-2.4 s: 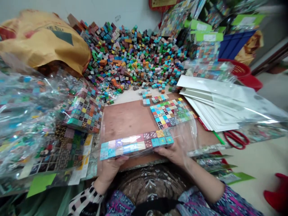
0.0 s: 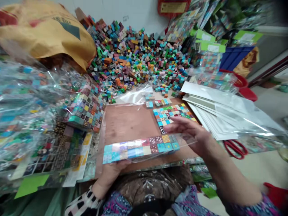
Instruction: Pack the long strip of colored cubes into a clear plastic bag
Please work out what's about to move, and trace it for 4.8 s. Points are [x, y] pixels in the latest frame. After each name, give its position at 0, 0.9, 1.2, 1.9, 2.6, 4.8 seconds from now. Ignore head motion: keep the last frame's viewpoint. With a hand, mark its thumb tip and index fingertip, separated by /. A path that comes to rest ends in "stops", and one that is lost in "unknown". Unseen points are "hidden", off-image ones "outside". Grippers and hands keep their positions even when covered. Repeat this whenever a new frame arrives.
left hand: [131, 158]/[126, 148] [127, 166]/[123, 144] [118, 162]/[113, 143] [123, 159]/[115, 147] [118, 157]/[111, 143] [120, 151]/[113, 139]
right hand: [194, 134]/[171, 119] [160, 156]/[163, 140] [158, 156]/[159, 143] [158, 156]/[158, 143] [176, 145]/[171, 134] [177, 150]/[171, 134]

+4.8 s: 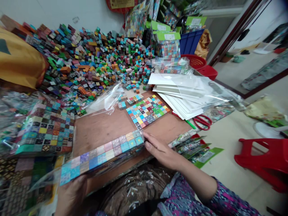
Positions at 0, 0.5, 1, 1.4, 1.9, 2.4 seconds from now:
long strip of colored cubes in clear wrap: [104, 157] [103, 157] [105, 158] [111, 155] [116, 153] [120, 152]
right hand: [144, 146]/[138, 131] [135, 159]/[136, 132] [139, 153]/[135, 138] [139, 154]/[135, 138] [138, 155]/[134, 143] [139, 156]/[135, 147]

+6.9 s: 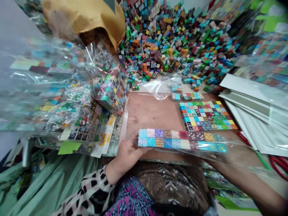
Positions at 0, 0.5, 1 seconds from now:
long strip of colored cubes in clear wrap: [181, 142] [182, 146] [172, 147]
left hand: [150, 147]/[149, 138] [148, 166]/[131, 124] [147, 150]/[144, 131]
right hand: [202, 155]/[196, 149] [211, 161]/[216, 119] [216, 143]/[205, 136]

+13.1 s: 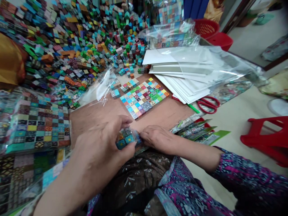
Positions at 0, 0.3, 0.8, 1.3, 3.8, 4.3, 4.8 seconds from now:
long strip of colored cubes in clear wrap: [94, 158] [95, 157] [95, 157] [96, 157] [95, 158] [101, 156] [106, 153]
left hand: [128, 137]/[130, 120] [129, 138]/[129, 120] [130, 139]/[130, 124] [131, 140]/[132, 127] unknown
right hand: [143, 140]/[144, 142] [143, 140]/[143, 141] [146, 139]/[141, 140] [143, 146]/[133, 130] [134, 149]/[128, 134] stops

